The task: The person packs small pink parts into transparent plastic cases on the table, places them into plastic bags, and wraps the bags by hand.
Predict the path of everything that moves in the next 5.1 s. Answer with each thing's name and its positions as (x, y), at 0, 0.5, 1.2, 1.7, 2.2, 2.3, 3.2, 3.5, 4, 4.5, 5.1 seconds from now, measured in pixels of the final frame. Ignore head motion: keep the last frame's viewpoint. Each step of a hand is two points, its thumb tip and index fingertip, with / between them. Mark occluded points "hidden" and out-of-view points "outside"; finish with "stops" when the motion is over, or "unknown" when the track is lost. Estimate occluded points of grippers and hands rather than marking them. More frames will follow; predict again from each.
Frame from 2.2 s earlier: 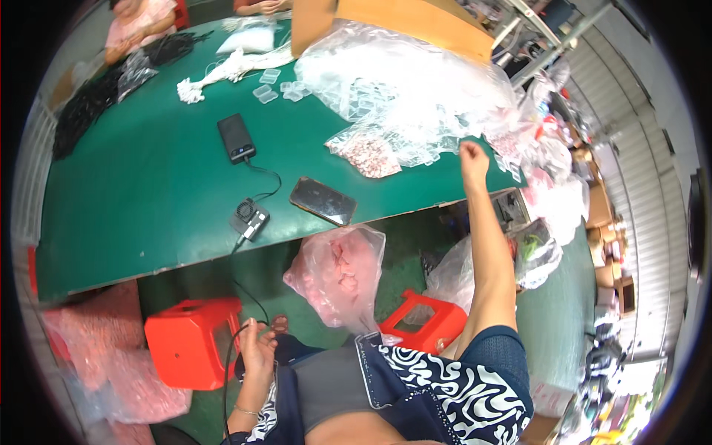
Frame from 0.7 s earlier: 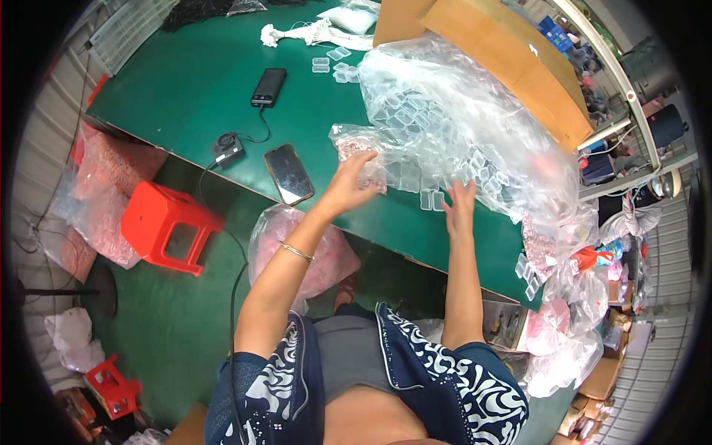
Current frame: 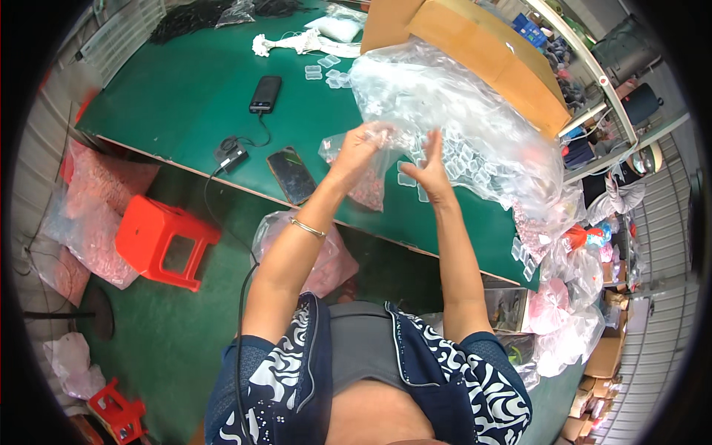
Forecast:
small clear bag of pink parts: (363, 178) (386, 218) (372, 205) (351, 195) (328, 203) (321, 207) (339, 202) (340, 203) (336, 201) (345, 212) (345, 186)
clear bag of pink parts with a label and yellowish top: (534, 228) (534, 228) (536, 226) (550, 183) (400, 170) (390, 171) (390, 181) (389, 182) (381, 192) (391, 185) (391, 194)
left hand: (387, 134)/(394, 129) (396, 212)/(398, 186) (382, 181)/(381, 174) (365, 154)/(363, 154) (360, 153)/(360, 152) (357, 159)/(357, 157) (378, 157)/(371, 148) (377, 158)/(375, 152) (386, 163)/(380, 147) (362, 155)/(362, 158) (389, 182)/(391, 177)
right hand: (402, 163)/(432, 130) (386, 182)/(387, 171) (578, 214)/(591, 232) (615, 164)/(615, 162) (478, 107)/(479, 103) (447, 108)/(445, 101) (413, 122)/(416, 113) (460, 142)/(455, 132) (386, 187)/(377, 162) (408, 164)/(407, 155) (392, 167)/(385, 151)

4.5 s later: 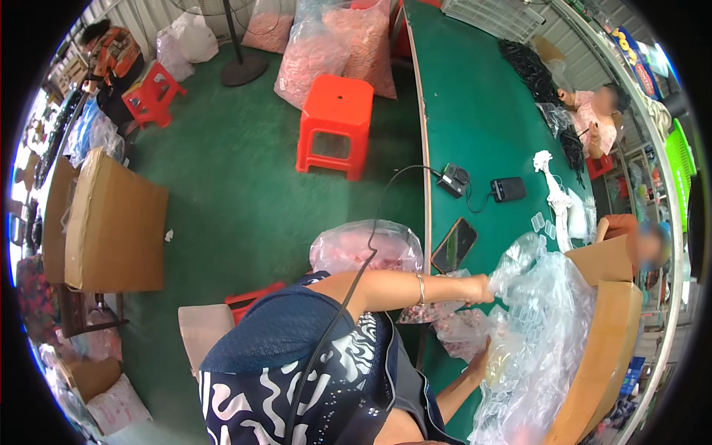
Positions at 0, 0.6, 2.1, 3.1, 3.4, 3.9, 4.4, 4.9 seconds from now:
small clear bag of pink parts: (434, 305) (451, 293) (449, 294) (454, 296) (459, 303) (471, 302) (466, 298) (454, 302)
clear bag of pink parts with a label and yellowish top: (467, 334) (460, 338) (462, 338) (476, 352) (468, 357) (465, 364) (454, 362) (471, 365)
left hand: (492, 302)/(488, 302) (469, 331)/(473, 330) (482, 337)/(486, 322) (457, 334)/(477, 328) (442, 332)/(467, 328) (461, 325)/(478, 322) (457, 318)/(474, 319) (455, 341)/(476, 340)
right hand: (488, 340)/(496, 335) (488, 331)/(499, 319) (477, 348)/(471, 341) (457, 355)/(465, 340) (464, 329)/(472, 311) (466, 319)/(461, 317) (455, 313)/(451, 309) (472, 321)/(468, 315)

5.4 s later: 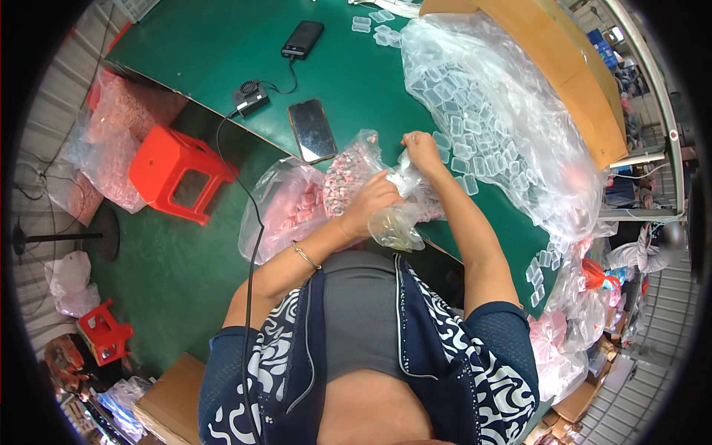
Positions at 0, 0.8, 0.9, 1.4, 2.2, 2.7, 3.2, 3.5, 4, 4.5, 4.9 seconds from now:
small clear bag of pink parts: (349, 176) (355, 163) (353, 164) (358, 158) (357, 160) (358, 160) (352, 168) (353, 168) (354, 171) (350, 170) (351, 162)
clear bag of pink parts with a label and yellowish top: (414, 204) (413, 191) (409, 187) (403, 194) (410, 197) (413, 201) (410, 203) (409, 202) (409, 213) (401, 210) (394, 197)
left hand: (398, 216)/(400, 205) (402, 181)/(411, 172) (401, 158)/(410, 151) (405, 158)/(403, 155) (410, 165)/(412, 151) (406, 169)/(403, 149) (394, 172)/(392, 145) (395, 171)/(395, 146) (394, 179)/(410, 152) (392, 167)/(396, 150) (391, 159)/(391, 146)
right hand: (406, 135)/(405, 143) (423, 112)/(417, 116) (428, 116)/(418, 120) (416, 140)/(406, 138) (388, 149)/(385, 126) (402, 174)/(404, 157) (405, 157)/(400, 158) (411, 157)/(408, 156) (409, 160)/(405, 163) (403, 176)/(416, 152) (405, 179)/(405, 171)

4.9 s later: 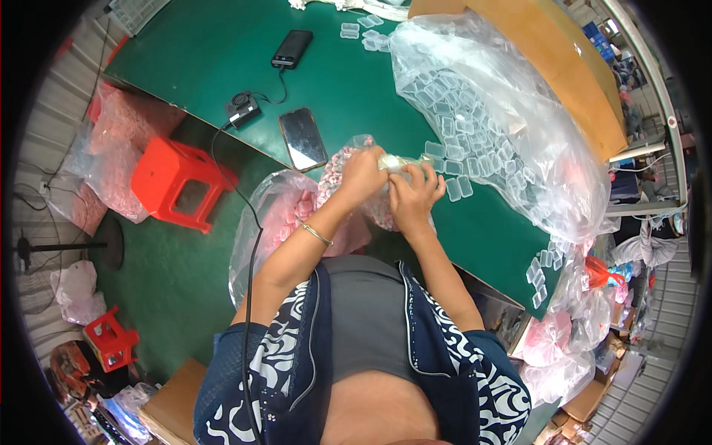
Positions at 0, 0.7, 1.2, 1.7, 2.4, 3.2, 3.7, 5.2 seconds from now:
small clear bag of pink parts: (340, 170) (344, 174) (345, 169) (342, 175) (352, 198) (358, 193) (348, 179) (285, 349)
clear bag of pink parts with a label and yellowish top: (385, 204) (386, 200) (390, 198) (395, 197) (396, 201) (410, 185) (411, 197) (294, 377)
left hand: (381, 165)/(381, 152) (389, 175)/(390, 159) (389, 165)/(384, 150) (390, 166)/(383, 157) (394, 151)/(381, 147) (376, 141)/(373, 146) (382, 222)/(394, 205) (286, 338)/(307, 336)
right hand: (394, 185)/(395, 177) (394, 183)/(392, 180) (384, 178)/(391, 175) (393, 173)/(395, 179) (395, 179)/(402, 180) (403, 192)/(403, 204) (384, 213)/(382, 218) (283, 384)/(273, 384)

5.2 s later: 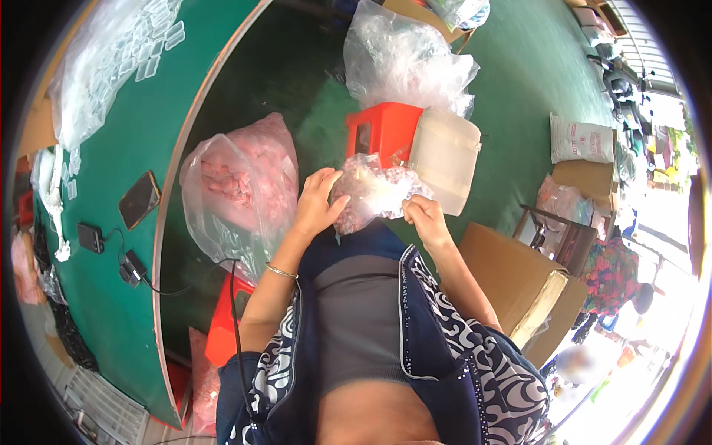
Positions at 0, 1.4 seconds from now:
small clear bag of pink parts: (356, 198) (432, 182)
clear bag of pink parts with a label and yellowish top: (395, 189) (439, 148)
left hand: (345, 198)/(338, 171) (316, 301)/(315, 294)
right hand: (404, 204)/(405, 217) (458, 174)/(464, 190)

